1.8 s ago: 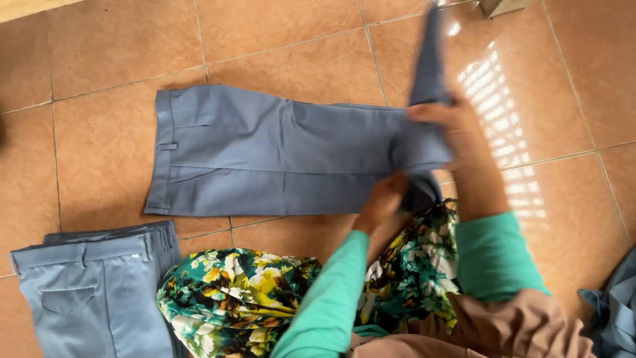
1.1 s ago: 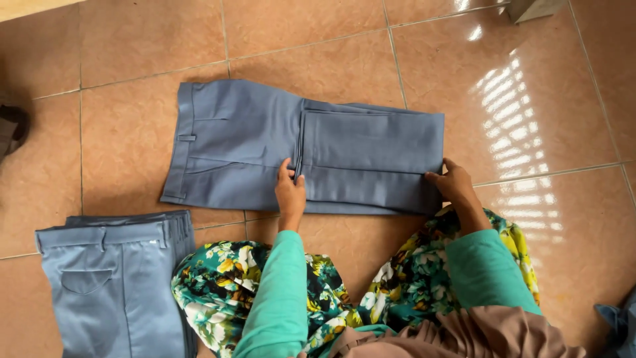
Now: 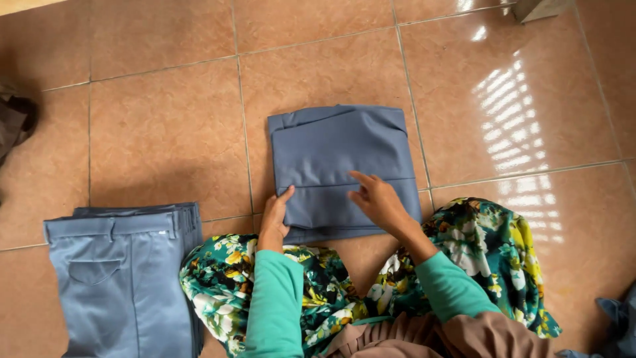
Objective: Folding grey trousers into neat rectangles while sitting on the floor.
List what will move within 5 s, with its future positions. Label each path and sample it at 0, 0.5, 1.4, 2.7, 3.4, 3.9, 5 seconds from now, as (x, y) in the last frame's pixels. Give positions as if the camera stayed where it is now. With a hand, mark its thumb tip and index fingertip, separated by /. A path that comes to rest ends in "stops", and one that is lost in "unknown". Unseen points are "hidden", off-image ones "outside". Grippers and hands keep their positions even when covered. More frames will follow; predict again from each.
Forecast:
grey trousers: (343, 171) (358, 171) (417, 165) (374, 201) (345, 216) (334, 183) (326, 200)
left hand: (293, 184)/(293, 190) (306, 172)/(304, 157) (397, 109)/(391, 109) (317, 207)/(302, 208) (300, 172)/(290, 157) (281, 199)/(271, 200) (333, 222)/(335, 223)
right hand: (350, 195)/(350, 176) (407, 200)/(409, 183) (409, 209)/(409, 208) (386, 234)/(382, 188) (372, 207)/(381, 193) (390, 197)/(400, 181) (382, 218)/(386, 205)

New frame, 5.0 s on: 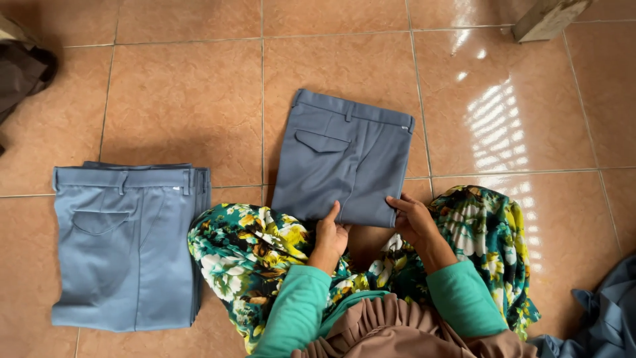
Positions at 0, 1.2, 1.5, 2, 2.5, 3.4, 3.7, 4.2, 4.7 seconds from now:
grey trousers: (343, 159) (57, 266) (61, 265) (57, 254) (47, 253) (132, 227) (132, 227) hidden hidden
left hand: (338, 195)/(338, 200) (112, 311)/(98, 323) (133, 306)/(106, 325) (147, 296)/(103, 313) (171, 207)/(145, 201) (274, 166)/(260, 152) (338, 157)/(329, 140) (468, 174)/(471, 153) (571, 284)/(579, 271)
right hand: (385, 195)/(388, 186) (168, 188)/(183, 165) (179, 180)/(181, 160) (196, 172)/(195, 156) (185, 179)/(179, 157) (301, 162)/(306, 142) (360, 160)/(369, 143) (490, 174)/(502, 164) (634, 308)/outside

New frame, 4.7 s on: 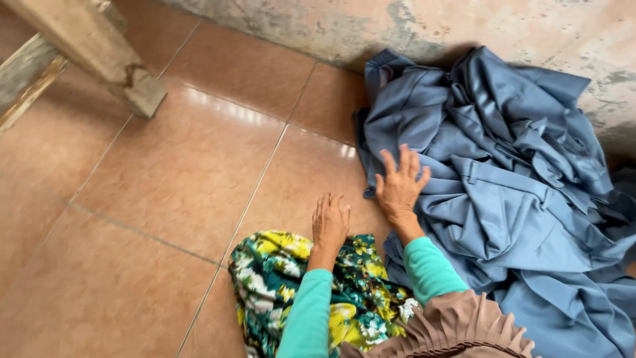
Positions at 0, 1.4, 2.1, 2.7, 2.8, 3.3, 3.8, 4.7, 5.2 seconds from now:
grey trousers: hidden (383, 155) (364, 155) (355, 180) (350, 181) (323, 179) (331, 177) (277, 159) (180, 177)
left hand: (348, 207)/(342, 195) (302, 208)/(290, 201) (295, 202)/(289, 193) (312, 224)/(305, 215) (307, 222)/(307, 216) (269, 218)/(281, 208) (268, 198)/(276, 201) (151, 179)/(155, 180) (17, 268)/(31, 263)
right hand: (379, 178)/(383, 155) (329, 172)/(336, 158) (368, 132)/(366, 119) (355, 181)/(346, 163) (358, 159)/(350, 124) (333, 198)/(326, 195) (341, 208)/(338, 213) (321, 168)/(325, 161) (263, 170)/(267, 171)

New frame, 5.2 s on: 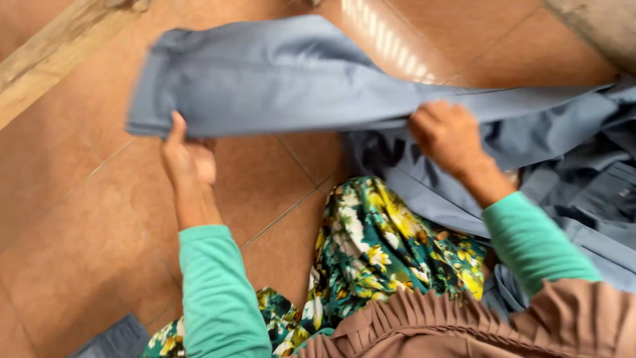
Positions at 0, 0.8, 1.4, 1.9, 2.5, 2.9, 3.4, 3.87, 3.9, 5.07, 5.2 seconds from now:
grey trousers: (333, 89) (254, 181) (221, 198) (122, 226) (160, 250) (161, 242) (118, 264) (41, 283) (36, 279) (167, 236) (168, 235)
left hand: (177, 110)/(185, 109) (162, 297)/(147, 290) (192, 229)/(217, 222) (20, 287)/(50, 264) (155, 294)/(176, 303) (126, 265)/(155, 251) (30, 315)/(53, 285) outside outside (206, 279)/(190, 261) (197, 281)/(189, 269)
right hand: (415, 121)/(420, 125) (263, 220)/(266, 224) (224, 242)/(230, 243) (239, 169)/(244, 170) (225, 253)/(227, 255) (224, 260)/(226, 258) (202, 282)/(208, 272) (187, 201)/(172, 184) (180, 195)/(161, 178) (267, 173)/(269, 159) (267, 174)/(272, 159)

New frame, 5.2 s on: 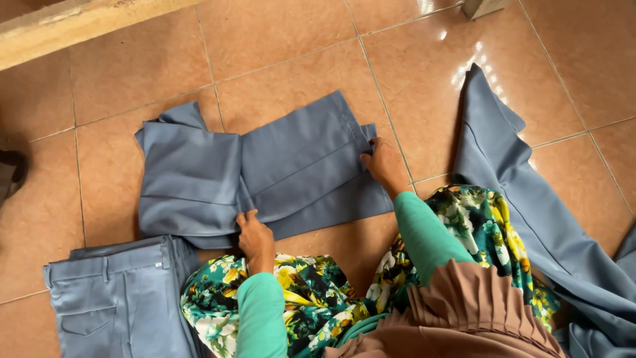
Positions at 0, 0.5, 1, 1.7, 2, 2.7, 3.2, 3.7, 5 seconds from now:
grey trousers: (253, 174) (258, 183) (259, 188) (263, 184) (348, 147) (334, 147) (312, 148) (309, 149) (338, 149)
left hand: (261, 227)/(257, 213) (265, 237)/(263, 234) (263, 243)/(262, 240) (275, 240)/(272, 238) (357, 200)/(357, 196) (440, 185)/(449, 181) (355, 176)/(355, 166) (309, 175)/(299, 160) (290, 181)/(282, 177)
right hand: (363, 155)/(371, 143) (385, 191)/(392, 188) (382, 194)/(396, 193) (381, 176)/(381, 167) (512, 123)/(508, 109) (421, 80)/(422, 68) (431, 132)/(434, 118) (430, 147)/(444, 138) (354, 170)/(351, 158)

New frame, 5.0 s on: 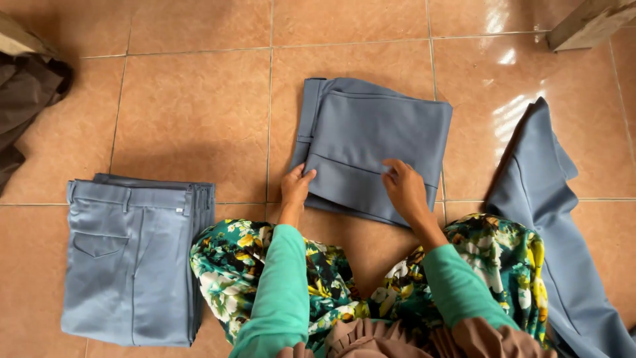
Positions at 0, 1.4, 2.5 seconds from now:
grey trousers: (373, 149) (291, 167) (350, 201)
left hand: (315, 168)/(308, 162) (314, 161)/(307, 141) (346, 243)/(326, 226)
right hand: (384, 176)/(384, 162) (361, 232)/(359, 231) (413, 181)/(408, 188)

